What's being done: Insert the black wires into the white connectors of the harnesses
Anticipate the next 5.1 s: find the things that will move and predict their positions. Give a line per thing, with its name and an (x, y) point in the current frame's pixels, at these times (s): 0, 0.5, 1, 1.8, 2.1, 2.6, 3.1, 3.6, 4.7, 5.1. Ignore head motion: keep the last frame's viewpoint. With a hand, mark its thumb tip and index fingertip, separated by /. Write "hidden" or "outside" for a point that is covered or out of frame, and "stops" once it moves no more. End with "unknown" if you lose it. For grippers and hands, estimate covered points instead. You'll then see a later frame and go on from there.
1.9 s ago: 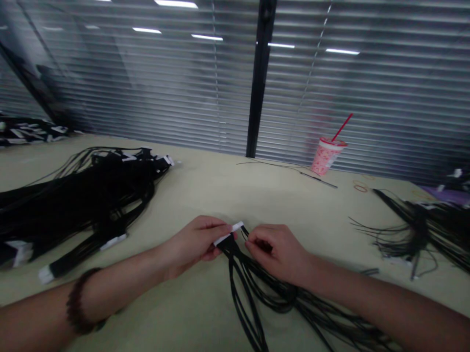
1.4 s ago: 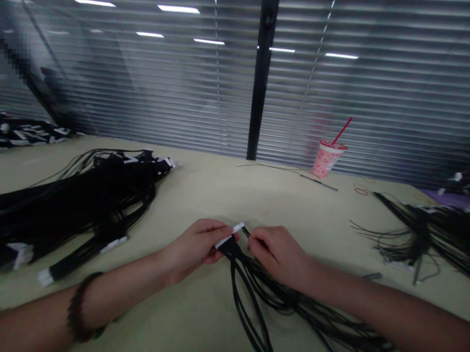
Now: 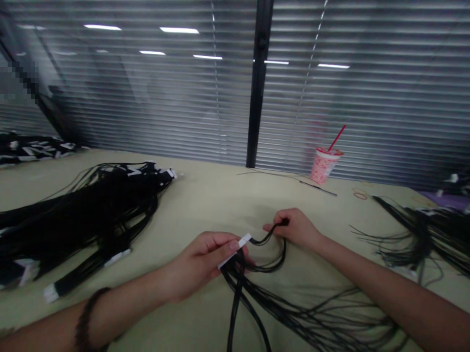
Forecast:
black wire harness with white connectors: (245, 281) (245, 273) (245, 268) (249, 272) (247, 270) (248, 268) (245, 263) (244, 263) (247, 265) (247, 266)
left hand: (241, 244)/(250, 258) (238, 239)/(247, 245) (235, 235)/(245, 238) (243, 242)/(252, 254) (242, 239)/(250, 250) (241, 239)/(248, 249) (237, 234)/(241, 245) (237, 233)/(239, 245) (237, 236)/(246, 244) (239, 239)/(244, 252)
right hand: (264, 232)/(277, 233) (274, 240)/(273, 226) (251, 262)/(248, 269) (255, 258)/(251, 262) (297, 202)/(292, 211) (311, 170)/(298, 177) (262, 252)/(264, 262) (261, 251)/(264, 261) (256, 250)/(259, 259) (257, 252)/(260, 259)

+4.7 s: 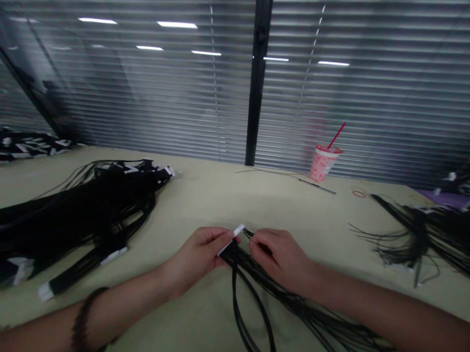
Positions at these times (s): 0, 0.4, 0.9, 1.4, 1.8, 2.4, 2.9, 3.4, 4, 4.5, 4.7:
black wire harness with white connectors: (245, 263) (245, 264) (244, 266) (245, 279) (246, 281) (246, 267) (245, 276) (245, 275) (245, 267) (244, 260) (242, 259)
left hand: (236, 234)/(245, 242) (237, 236)/(243, 250) (241, 239)/(248, 252) (242, 246)/(251, 260) (238, 245)/(250, 251) (232, 235)/(245, 239) (236, 241)/(250, 249) (236, 242)/(250, 242) (234, 236)/(246, 233) (231, 230)/(243, 233) (230, 228)/(241, 232)
right hand: (254, 247)/(257, 257) (256, 250)/(259, 257) (256, 246)/(260, 250) (271, 222)/(268, 220) (260, 232)/(270, 227) (277, 244)/(282, 245) (273, 244)/(259, 220) (251, 257)/(248, 259) (249, 258)/(250, 269) (282, 228)/(270, 230) (331, 179)/(332, 188)

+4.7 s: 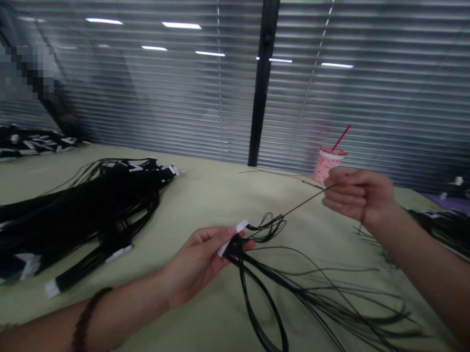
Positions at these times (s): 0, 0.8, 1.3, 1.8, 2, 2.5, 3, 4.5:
black wire harness with white connectors: (248, 260) (245, 261) (245, 260) (245, 261) (244, 262) (247, 276) (246, 277) (250, 267)
left hand: (236, 229)/(247, 232) (238, 231)/(245, 241) (237, 231)/(244, 241) (238, 232)/(245, 242) (237, 231)/(244, 241) (243, 238)/(249, 252) (246, 240)/(248, 253) (241, 240)/(244, 247)
right hand: (339, 181)/(340, 190) (261, 257)/(264, 267) (262, 257)/(264, 266) (262, 258)/(268, 269) (261, 259)/(265, 267) (257, 254)/(261, 262) (277, 244)/(272, 236) (261, 260)/(261, 267)

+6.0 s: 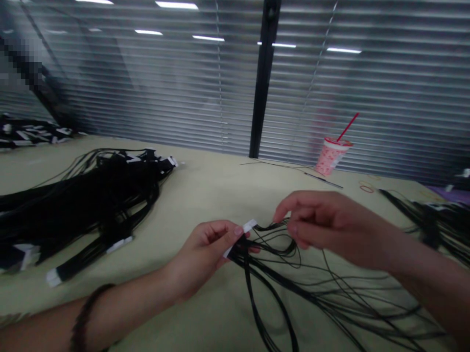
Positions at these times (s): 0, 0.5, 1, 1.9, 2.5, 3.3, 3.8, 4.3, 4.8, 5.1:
black wire harness with white connectors: (252, 262) (251, 258) (251, 260) (250, 256) (250, 255) (250, 256) (250, 257) (251, 264) (253, 275) (254, 279)
left hand: (245, 231)/(252, 239) (241, 224)/(249, 234) (242, 226)/(248, 237) (242, 224)/(244, 236) (242, 223)/(245, 236) (242, 223)/(247, 236) (243, 226)/(247, 238) (246, 229)/(250, 243) (251, 238)/(248, 250) (255, 247)/(250, 260)
right hand: (293, 227)/(281, 224) (373, 142)/(364, 131) (299, 188)/(297, 185) (268, 249)/(272, 260) (267, 248)/(271, 260) (263, 250)/(266, 260) (262, 250)/(265, 258) (261, 244)/(265, 250) (269, 254)/(272, 260) (260, 254)/(267, 260)

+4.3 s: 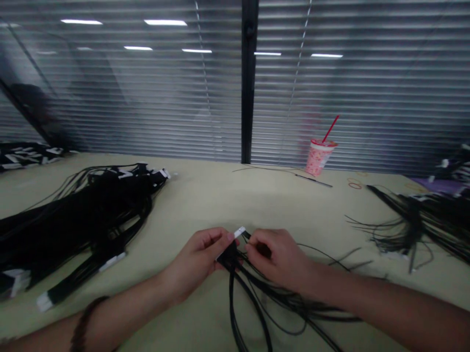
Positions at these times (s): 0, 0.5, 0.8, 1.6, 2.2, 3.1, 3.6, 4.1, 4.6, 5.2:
black wire harness with white connectors: (242, 270) (244, 280) (246, 284) (244, 275) (238, 277) (239, 274) (241, 267) (244, 264) stops
left hand: (236, 236)/(240, 250) (240, 244)/(239, 257) (245, 252)/(241, 267) (238, 241)/(241, 251) (231, 237)/(237, 245) (231, 237)/(237, 244) (229, 235)/(230, 244) (233, 262)/(233, 246) (236, 269)/(234, 251) (238, 273)/(236, 258)
right hand: (252, 250)/(257, 255) (259, 259)/(263, 265) (250, 260)/(259, 264) (282, 208)/(290, 217) (266, 224)/(279, 236) (255, 274)/(248, 282) (249, 273)/(243, 271) (260, 279)/(250, 269) (248, 273)/(243, 279) (248, 272)/(250, 279)

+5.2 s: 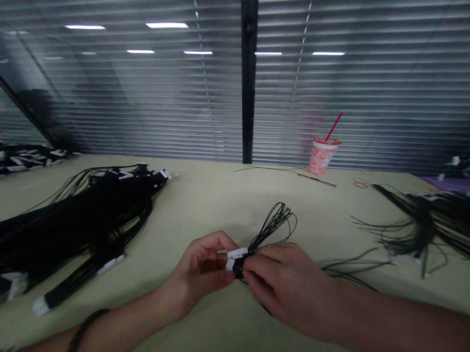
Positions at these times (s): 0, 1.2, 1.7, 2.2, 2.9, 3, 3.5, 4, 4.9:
black wire harness with white connectors: (243, 265) (242, 265) (236, 262) (234, 270) (235, 272) (235, 272) (235, 271) (236, 271) (237, 275)
left hand: (239, 277)/(236, 262) (227, 255)/(233, 242) (229, 232)/(236, 234) (231, 230)/(236, 242) (232, 229)/(237, 242) (231, 229)/(237, 241) (231, 230)/(237, 242) (231, 230)/(237, 241) (238, 235)/(240, 248)
right hand: (249, 276)/(252, 283) (298, 221)/(286, 229) (388, 122)/(351, 145) (257, 266)/(260, 274) (261, 269)/(263, 275) (260, 268)/(263, 274) (259, 266)/(263, 272) (256, 262)/(258, 271) (250, 257)/(252, 263)

